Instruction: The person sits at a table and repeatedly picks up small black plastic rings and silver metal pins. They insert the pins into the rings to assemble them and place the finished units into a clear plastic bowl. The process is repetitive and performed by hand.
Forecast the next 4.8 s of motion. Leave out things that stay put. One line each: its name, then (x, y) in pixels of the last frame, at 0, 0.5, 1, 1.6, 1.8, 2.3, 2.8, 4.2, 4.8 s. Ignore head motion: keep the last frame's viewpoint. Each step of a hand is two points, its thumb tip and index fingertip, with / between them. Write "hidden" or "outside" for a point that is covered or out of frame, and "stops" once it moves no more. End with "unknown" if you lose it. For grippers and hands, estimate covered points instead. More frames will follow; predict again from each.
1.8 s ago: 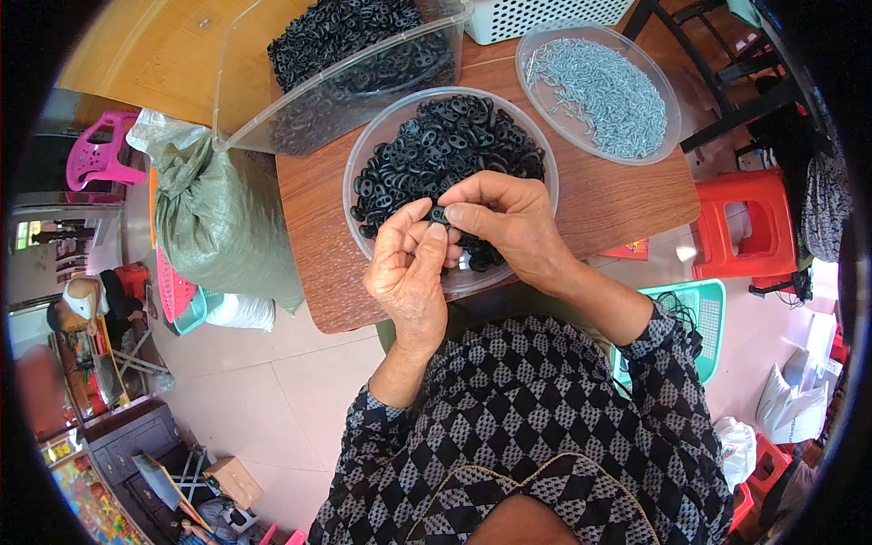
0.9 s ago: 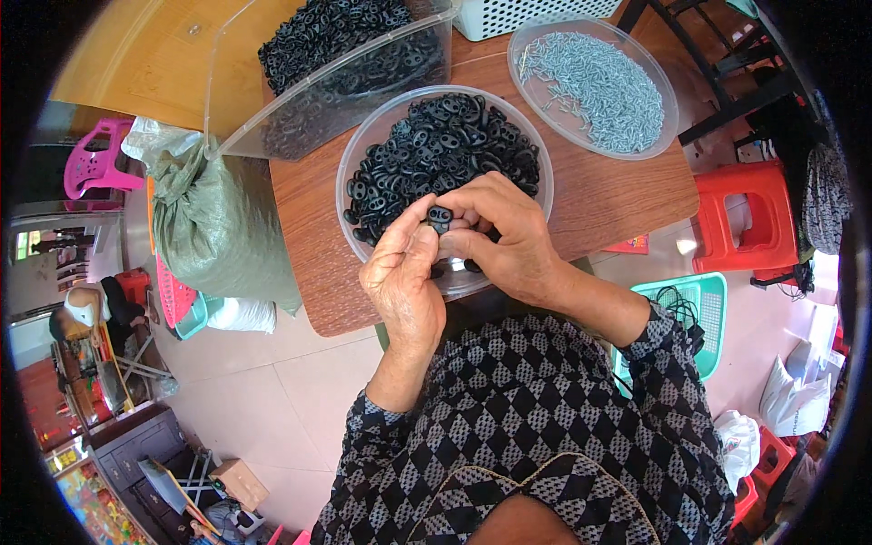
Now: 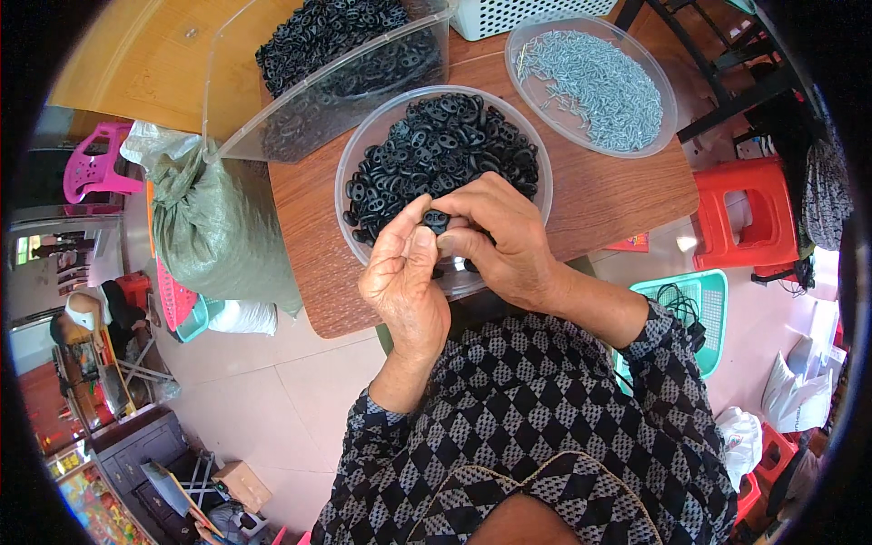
black plastic ring: (435, 219) (435, 222) (437, 224) (501, 56) hidden hidden hidden hidden hidden
left hand: (426, 229)/(417, 201) (433, 235)/(417, 206) (429, 235)/(417, 209) (402, 224)/(392, 207) (419, 249)/(408, 235) (486, 253)/(474, 236) (464, 243)/(458, 230) (442, 229)/(439, 218) (451, 246)/(456, 223)
right hand: (451, 236)/(446, 210) (447, 237)/(447, 211) (445, 239)/(447, 213) (518, 63)/(514, 50) outside (560, 33)/(558, 27) (551, 118)/(549, 109) (510, 209)/(505, 199) (512, 202)/(509, 198)

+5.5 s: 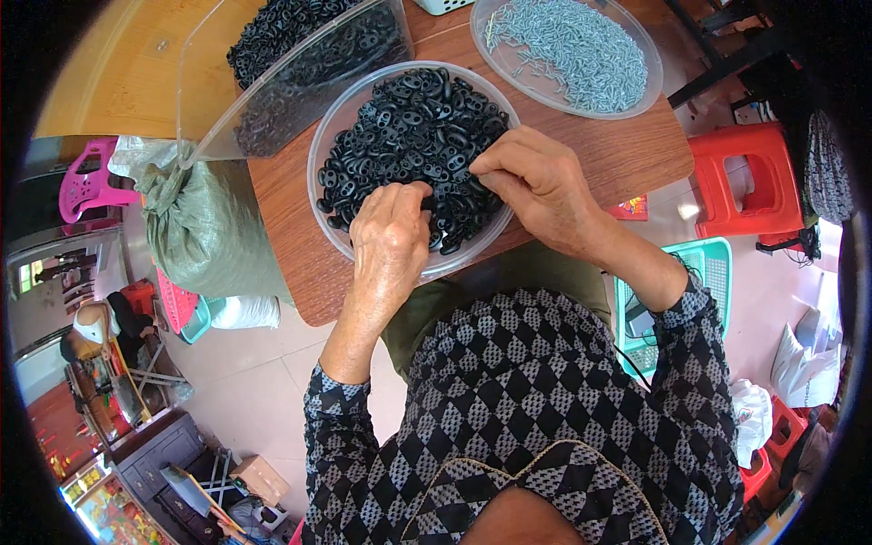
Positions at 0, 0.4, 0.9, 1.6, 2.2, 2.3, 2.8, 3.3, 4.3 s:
left hand: (421, 215)/(424, 192) (424, 212)/(420, 192) (416, 204)/(413, 199) (412, 204)/(416, 203) (411, 187)/(426, 185) (411, 187)/(423, 184) (408, 192)/(416, 186) (409, 199)/(414, 190) (412, 204)/(412, 198)

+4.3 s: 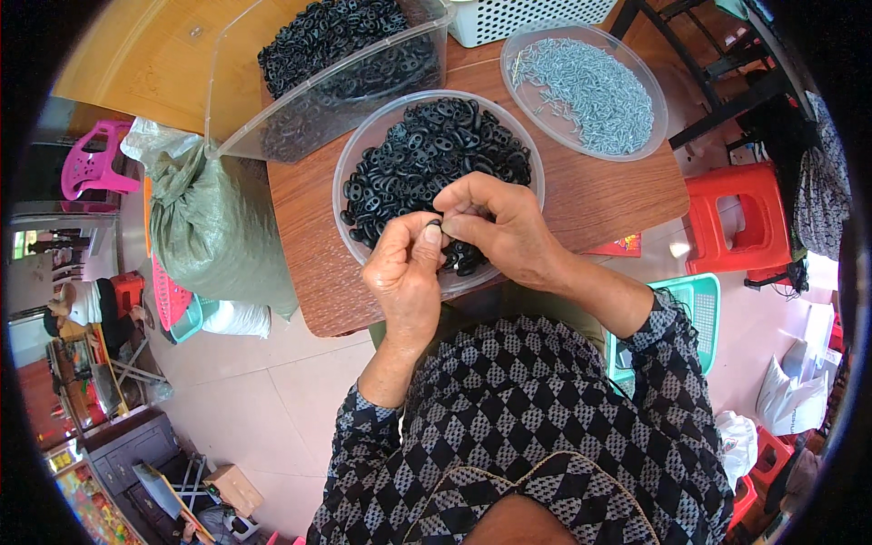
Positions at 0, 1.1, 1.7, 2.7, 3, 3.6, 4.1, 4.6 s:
black plastic ring: (435, 225) (415, 219) (410, 217) (411, 217) (409, 219) (389, 222) stops
left hand: (436, 225)/(436, 219) (414, 219)/(419, 213) (411, 215)/(416, 210) (413, 218)/(417, 213) (411, 221)/(413, 209) (387, 224)/(383, 206) stops
right hand: (450, 221)/(446, 210) (438, 218)/(440, 223) (423, 214)/(433, 213) (424, 221)/(443, 226) (423, 221)/(441, 227) (457, 266)/(455, 258) stops

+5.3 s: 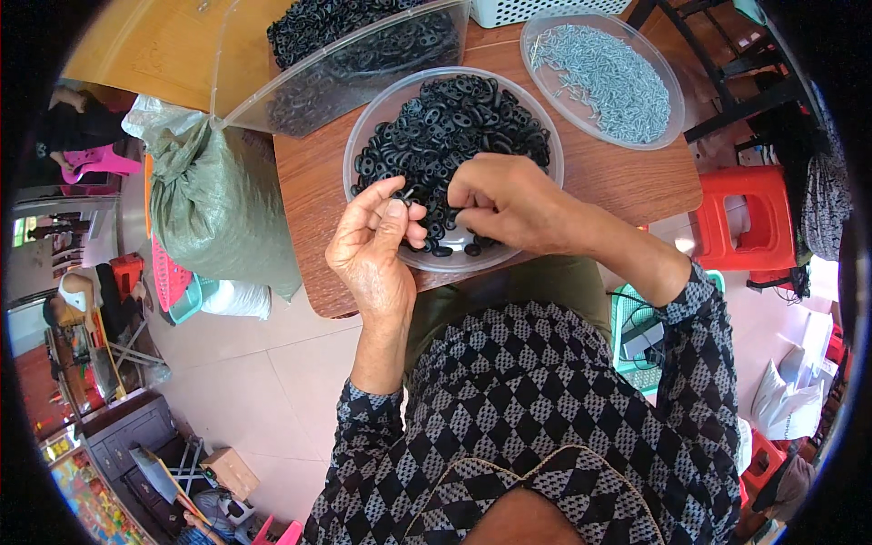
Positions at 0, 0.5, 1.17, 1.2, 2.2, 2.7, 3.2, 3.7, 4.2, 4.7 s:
black plastic ring: (401, 199) (432, 201) (416, 185) (417, 185) (424, 189) (443, 206) (441, 204) (442, 200) (445, 202) (442, 196)
silver metal pin: (407, 193) (433, 192) (418, 175) (419, 175) (421, 181) (446, 197) (444, 196) hidden hidden hidden
black plastic ring: hidden (456, 176) hidden hidden (449, 189) (451, 182) (445, 182) (443, 187) stops
left hand: (399, 201)/(395, 179) (426, 200)/(425, 185) (414, 189)/(406, 173) (414, 189)/(408, 173) (420, 191)/(413, 178) (439, 203)/(431, 186) (439, 203)/(425, 184) (439, 198)/(425, 173) (443, 203)/(432, 176) (437, 198)/(429, 174)
right hand: (467, 215)/(461, 201) (469, 179)/(456, 165) (458, 187)/(452, 173) (458, 184)/(453, 169) (459, 190)/(453, 183) (463, 176)/(456, 174) (457, 177)/(452, 176) (459, 184)/(452, 184) (459, 186)/(454, 187) (460, 217)/(454, 189)

